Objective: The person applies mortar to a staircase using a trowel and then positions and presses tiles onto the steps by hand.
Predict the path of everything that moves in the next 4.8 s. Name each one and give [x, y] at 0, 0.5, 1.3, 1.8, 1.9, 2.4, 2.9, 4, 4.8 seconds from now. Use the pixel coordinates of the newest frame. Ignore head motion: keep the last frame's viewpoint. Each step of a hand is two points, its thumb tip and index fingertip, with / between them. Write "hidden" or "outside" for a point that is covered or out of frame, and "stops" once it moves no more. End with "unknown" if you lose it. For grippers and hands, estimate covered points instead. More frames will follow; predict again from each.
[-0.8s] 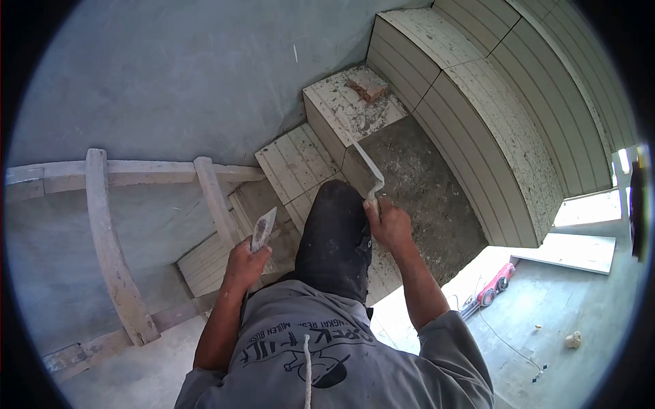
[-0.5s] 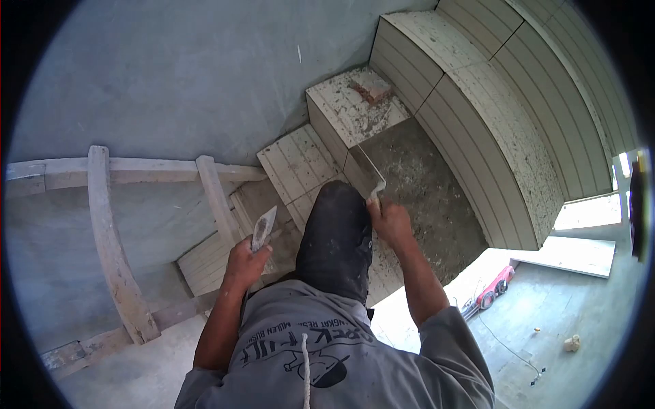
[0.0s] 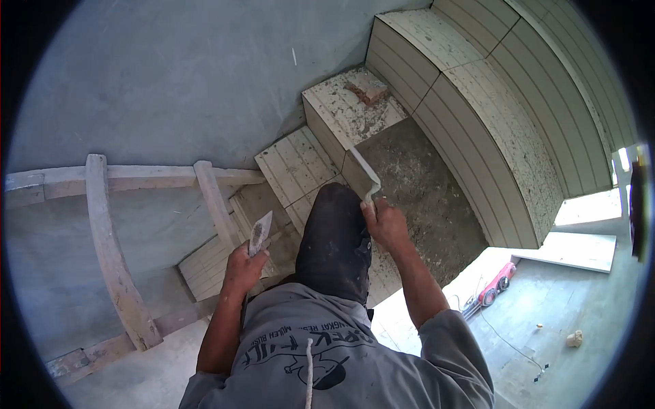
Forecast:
large masonry trowel with pale handle: [375, 181] [412, 181] [385, 188] [400, 172] [394, 172] [426, 166] [399, 138] [400, 139] [389, 175]
small metal putty knife: [259, 236] [260, 236] [285, 229] [290, 226] [286, 227] [289, 224] [289, 226] [293, 220] [283, 215]
left hand: [265, 252]/[261, 256] [269, 253]/[267, 256] [294, 248]/[288, 251] [296, 244]/[292, 245] [294, 245]/[288, 247] [298, 243]/[293, 245] [295, 243]/[291, 250] [297, 239]/[291, 244] [287, 232]/[284, 235]
right hand: [364, 203]/[376, 205] [402, 199]/[406, 202] [401, 187]/[412, 192] [409, 170]/[423, 169] [406, 177]/[420, 175] [437, 174]/[448, 176] [401, 145]/[400, 153] [398, 152]/[399, 161] [405, 183]/[410, 178]

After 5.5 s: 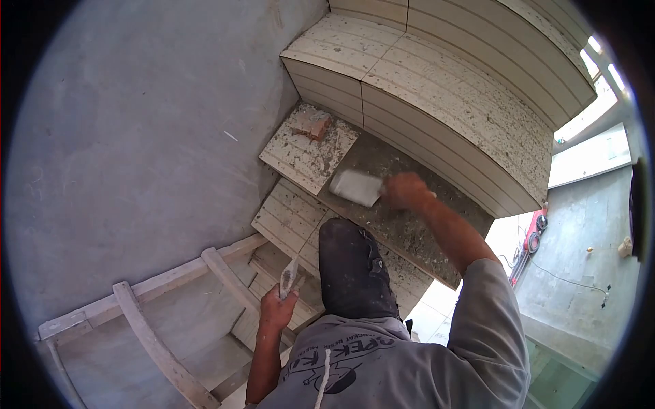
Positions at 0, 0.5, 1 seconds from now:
large masonry trowel with pale handle: [366, 190] [355, 207] [358, 201]
right hand: [384, 196]/[392, 189] [371, 206]/[380, 198] [371, 199]/[382, 190]

